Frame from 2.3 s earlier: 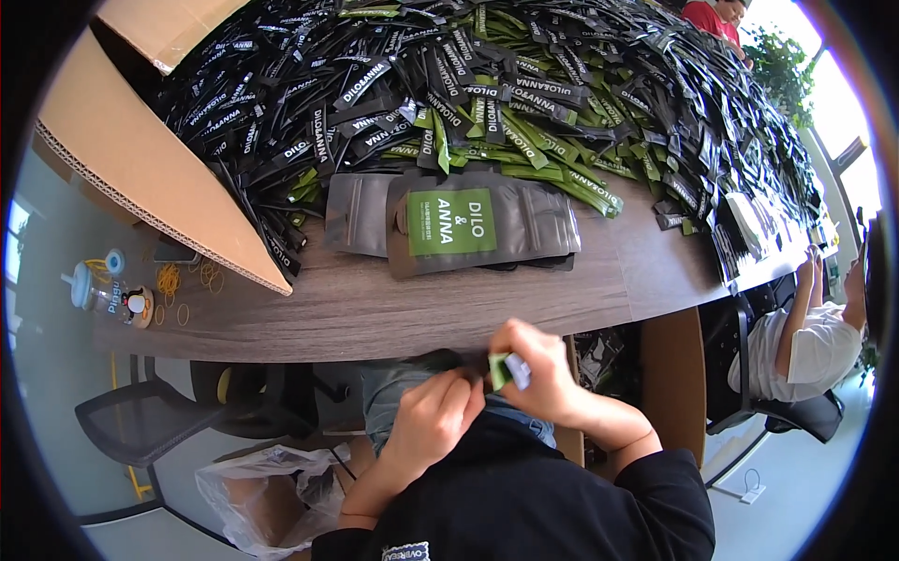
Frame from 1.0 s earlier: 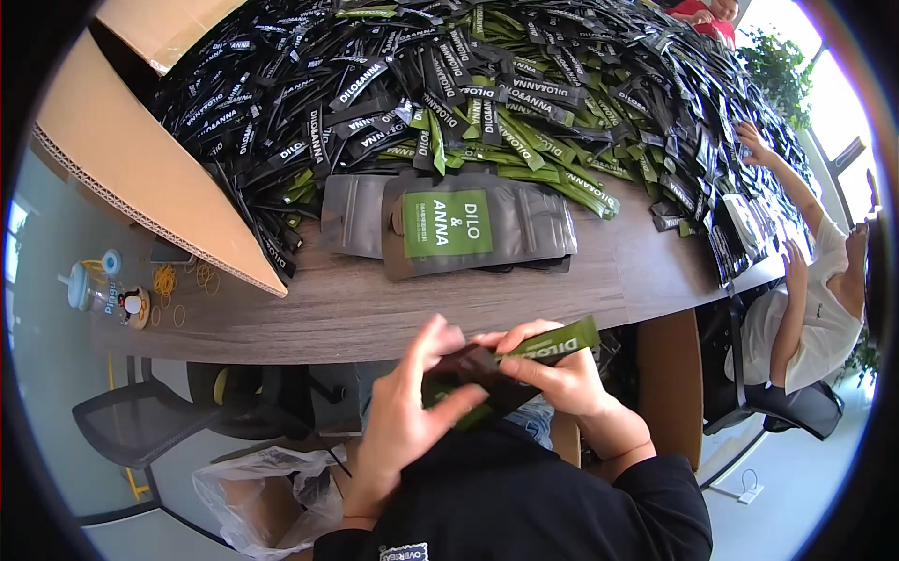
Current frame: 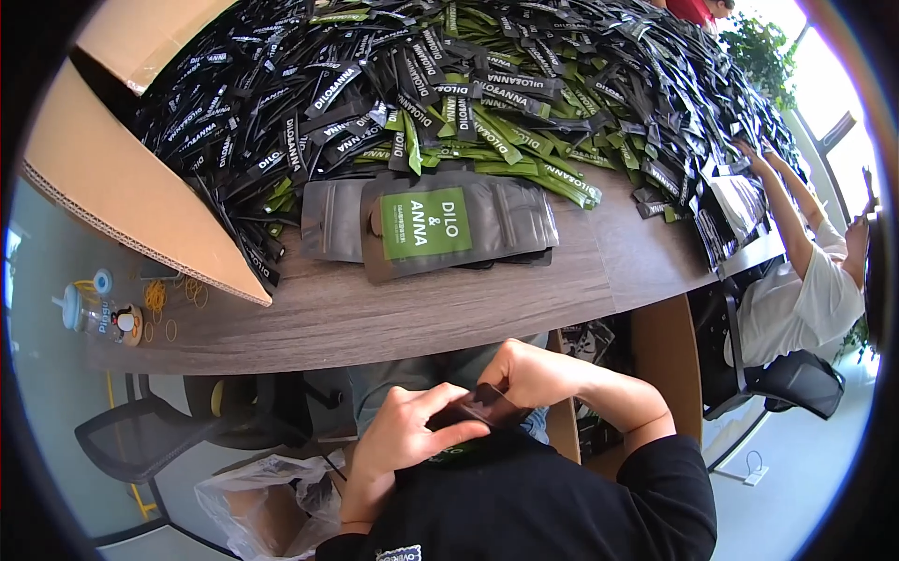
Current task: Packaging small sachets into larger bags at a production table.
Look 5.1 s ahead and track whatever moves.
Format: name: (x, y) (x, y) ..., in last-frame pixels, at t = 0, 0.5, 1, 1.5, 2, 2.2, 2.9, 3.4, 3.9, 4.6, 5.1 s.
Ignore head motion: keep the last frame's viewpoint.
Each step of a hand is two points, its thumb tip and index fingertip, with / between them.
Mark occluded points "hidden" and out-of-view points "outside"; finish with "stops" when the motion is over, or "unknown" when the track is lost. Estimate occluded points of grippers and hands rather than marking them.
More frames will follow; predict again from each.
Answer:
black pouch with green label: (471, 421) (507, 401) hidden hidden hidden hidden hidden hidden hidden hidden hidden
black pouch with green label: (457, 223) (457, 223) (435, 239) (403, 242) (376, 297) (365, 349) (383, 370) (424, 366) (459, 396) (467, 361) (457, 408)
pair of green and black sachets: hidden hidden hidden hidden (608, 234) (612, 268) (490, 383) (482, 397) (529, 355) (541, 333) (517, 345)
left hand: (478, 414)/(465, 400) (500, 386)/(494, 371) (460, 280)/(463, 235) (447, 254)/(436, 239) (413, 313)/(412, 301) (404, 349)/(401, 335) (462, 394)/(442, 359) (449, 383)/(435, 357) (502, 421)/(469, 368) (503, 380)/(435, 302) (446, 374)/(438, 363)
right hand: (485, 408)/(495, 406) (533, 385)/(525, 366) (551, 206)/(544, 172) (516, 127)/(523, 115) (578, 207)/(590, 185) (596, 247)/(623, 246) (473, 388)/(489, 376) (477, 400)/(454, 351) (473, 386)/(489, 370) (523, 325)/(495, 327) (514, 344)/(498, 301)

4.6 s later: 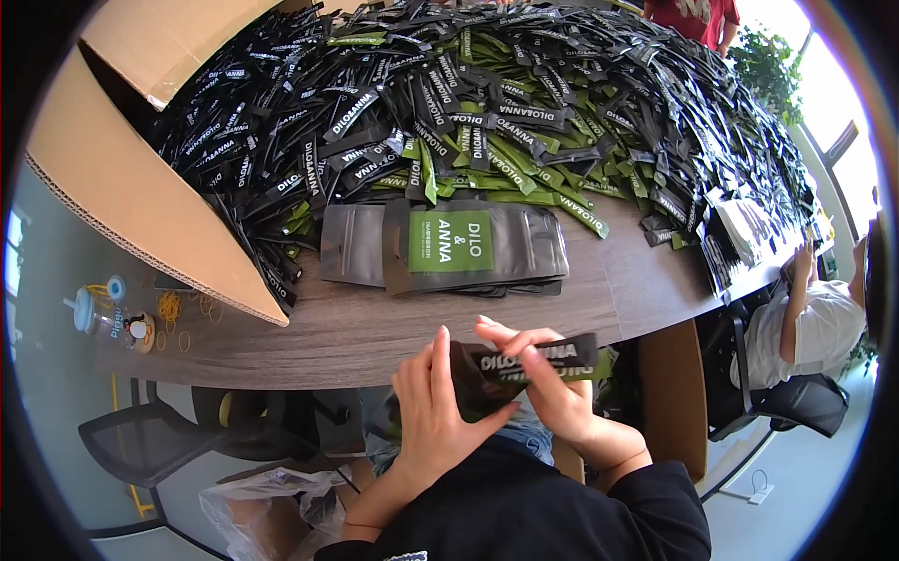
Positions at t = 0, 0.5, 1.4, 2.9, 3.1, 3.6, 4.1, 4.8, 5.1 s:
black pouch with green label: (475, 386) (465, 429) (485, 407) hidden hidden hidden hidden hidden hidden
pair of green and black sachets: (545, 360) (523, 371) hidden hidden hidden hidden hidden hidden hidden
black pouch with green label: (473, 244) (473, 244) (473, 244) (473, 244) (473, 244) (468, 255) (444, 282) (429, 378) (432, 379)
pair of green and black sachets: hidden hidden hidden (548, 345) (566, 348) (621, 287) (599, 306) (504, 385) (478, 407)
left hand: (508, 403)/(445, 329) (454, 397)/(447, 387) (486, 389)/(474, 382) (518, 386)/(516, 388) (519, 403)/(512, 408) (502, 300)/(494, 255) (464, 323)/(475, 296) (455, 390)/(449, 376) (471, 414)/(455, 399)
right hand: (529, 353)/(502, 354) (520, 370)/(505, 330) (501, 404)/(496, 383) (512, 360)/(502, 357) (551, 325)/(523, 322) (596, 274)/(623, 235) (573, 295)/(568, 323) (474, 415)/(479, 387) (493, 402)/(468, 355)

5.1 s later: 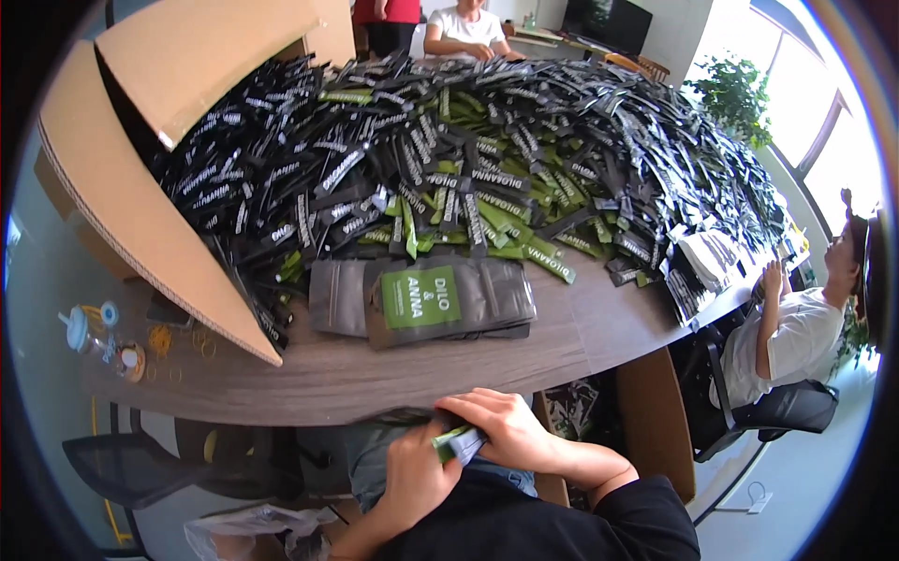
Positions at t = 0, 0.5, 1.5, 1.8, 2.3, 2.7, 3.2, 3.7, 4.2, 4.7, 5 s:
black pouch with green label: (414, 419) (478, 448) (419, 450) (430, 480) (479, 462) (476, 434) hidden hidden hidden hidden hidden
pair of green and black sachets: (458, 443) (517, 393) (498, 408) (497, 410) hidden hidden hidden hidden hidden hidden hidden
black pouch with green label: (448, 299) (448, 299) (448, 299) (448, 299) (448, 299) (448, 299) (448, 299) (400, 310) (349, 343) (376, 405) (419, 413)
pair of green and black sachets: hidden hidden hidden hidden hidden hidden hidden hidden (580, 256) (582, 364) (524, 391)
left hand: (453, 451)/(437, 437) (495, 454)/(474, 410) (487, 442)/(451, 396) (441, 446)/(435, 430) (466, 469)/(459, 455) (451, 407)/(445, 411) (485, 351)/(480, 310) (431, 344)/(433, 322) (373, 367)/(370, 343) (414, 419)/(409, 402) (463, 444)/(466, 411)
right hand: (473, 439)/(447, 396) (484, 410)/(494, 400) (478, 408)/(457, 394) (485, 407)/(482, 376) (469, 469)/(482, 458) (472, 421)/(468, 408) (562, 301)/(555, 275) (560, 245)/(560, 232) (568, 264)/(579, 255) (541, 354)/(538, 364) (486, 394)/(498, 407)

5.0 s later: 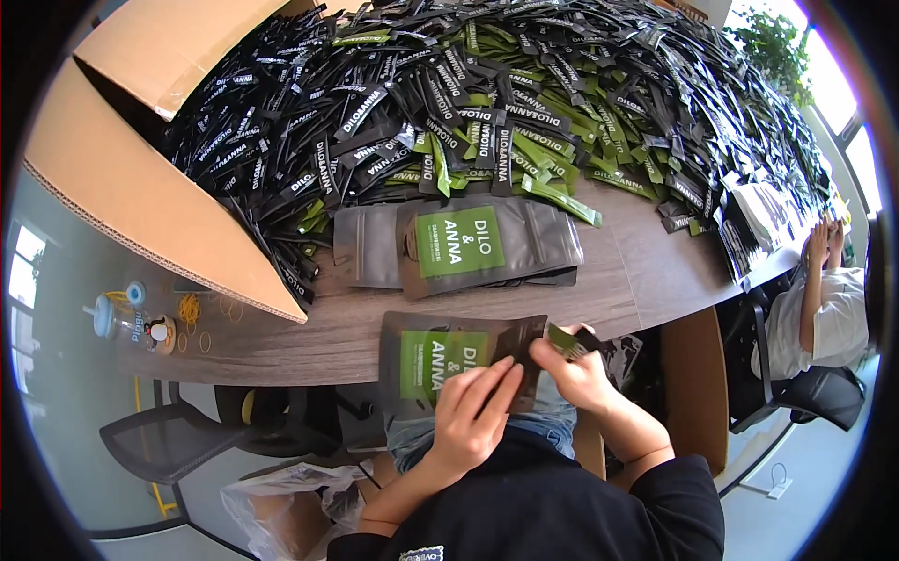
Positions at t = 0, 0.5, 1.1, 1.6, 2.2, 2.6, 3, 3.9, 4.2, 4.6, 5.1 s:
black pouch with green label: (457, 365) (451, 378) (483, 409) (478, 382) (472, 385) (468, 423) (472, 430) hidden hidden hidden hidden
pair of green and black sachets: (570, 342) (526, 394) (533, 370) (592, 300) (578, 340) (526, 362) hidden hidden hidden hidden hidden
black pouch with green label: (489, 243) (489, 243) (489, 243) (489, 243) (489, 243) (489, 243) (489, 243) (489, 243) (474, 250) (429, 236) (362, 220)
left hand: (502, 399)/(507, 363) (470, 394)/(468, 379) (500, 431)/(497, 413) (516, 402)/(487, 340) (514, 397)/(477, 336) (476, 402)/(451, 363) (477, 406)/(469, 400) (549, 334)/(541, 291) (528, 285)/(521, 243) (483, 253)/(476, 241) (369, 238)/(359, 225)
right hand: (530, 345)/(542, 360) (497, 415)/(495, 396) (496, 396)/(496, 377) (563, 301)/(563, 291) (597, 311)/(573, 315) (514, 357)/(498, 335) (508, 407)/(503, 405) (606, 364)/(601, 330) (557, 209)/(553, 198) (490, 152)/(515, 136) (602, 229)/(600, 233)

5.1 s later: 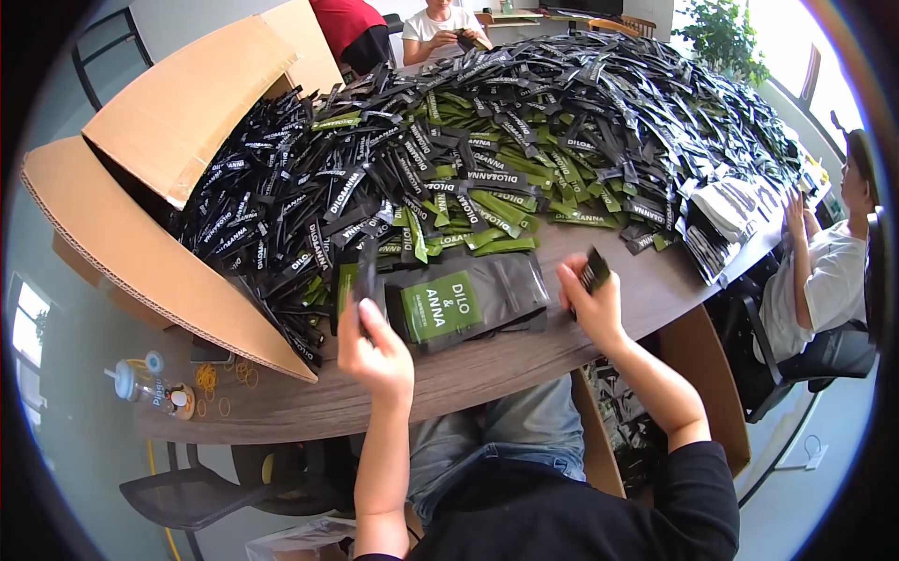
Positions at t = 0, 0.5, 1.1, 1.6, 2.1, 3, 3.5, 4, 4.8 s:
black pouch with green label: (358, 290) (463, 387) (471, 429) (460, 423) (492, 422) (485, 420) (494, 455) (478, 442) hidden
pair of green and black sachets: (591, 276) (562, 387) (523, 428) (503, 434) (542, 380) (533, 382) hidden hidden hidden
left hand: (365, 305)/(355, 295) (511, 430)/(514, 398) (485, 441)/(479, 438) (488, 445)/(469, 437) (526, 430)/(467, 374) (523, 437)/(458, 374) (483, 437)/(480, 428) (475, 425)/(466, 428) (540, 326)/(525, 279)
right hand: (568, 267)/(567, 271) (525, 398)/(541, 404) (490, 448)/(506, 438) (502, 430)/(483, 402) (507, 401)/(511, 388) (505, 393)/(485, 378) (532, 441)/(527, 439) (504, 424)/(497, 417) (476, 223)/(486, 197)

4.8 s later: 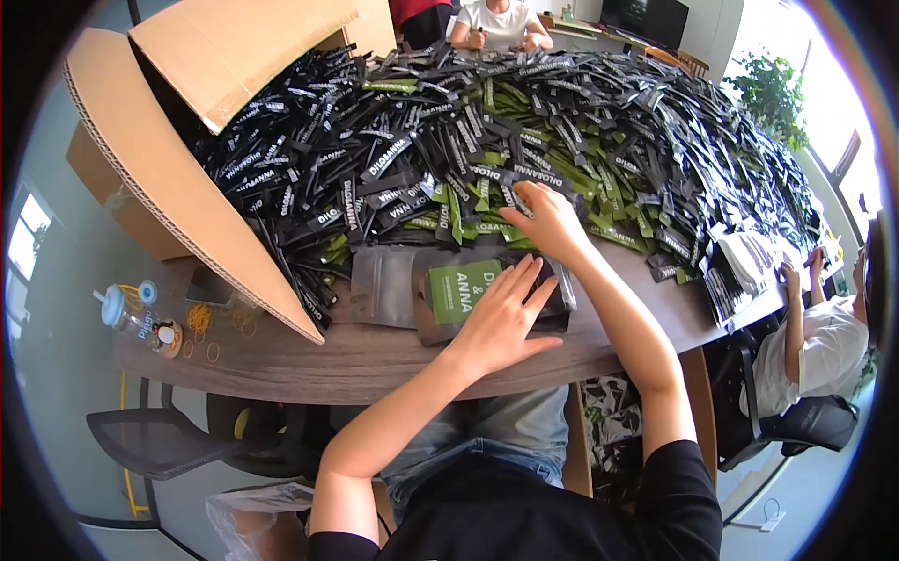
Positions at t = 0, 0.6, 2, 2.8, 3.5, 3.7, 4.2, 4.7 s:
black pouch with green label: (485, 295) (466, 276) (407, 384) (454, 403) (471, 424) (487, 428) (481, 419) (493, 420)
pair of green and black sachets: hidden (557, 162) (618, 337) (501, 434) (507, 400) (529, 395) (594, 353) (585, 384)
left hand: (553, 330)/(548, 280) (519, 301)/(523, 280) (448, 395)/(445, 372) (464, 418)/(468, 414) (489, 446)/(479, 432) (528, 451)/(516, 404) (520, 438)/(500, 391) (523, 437)/(494, 394)
right hand: (507, 215)/(521, 192) (543, 175)/(549, 181) (592, 323)/(589, 333) (483, 438)/(487, 427) (497, 422)/(489, 396) (496, 421)/(501, 407) (587, 348)/(578, 336) (594, 372)/(576, 368)

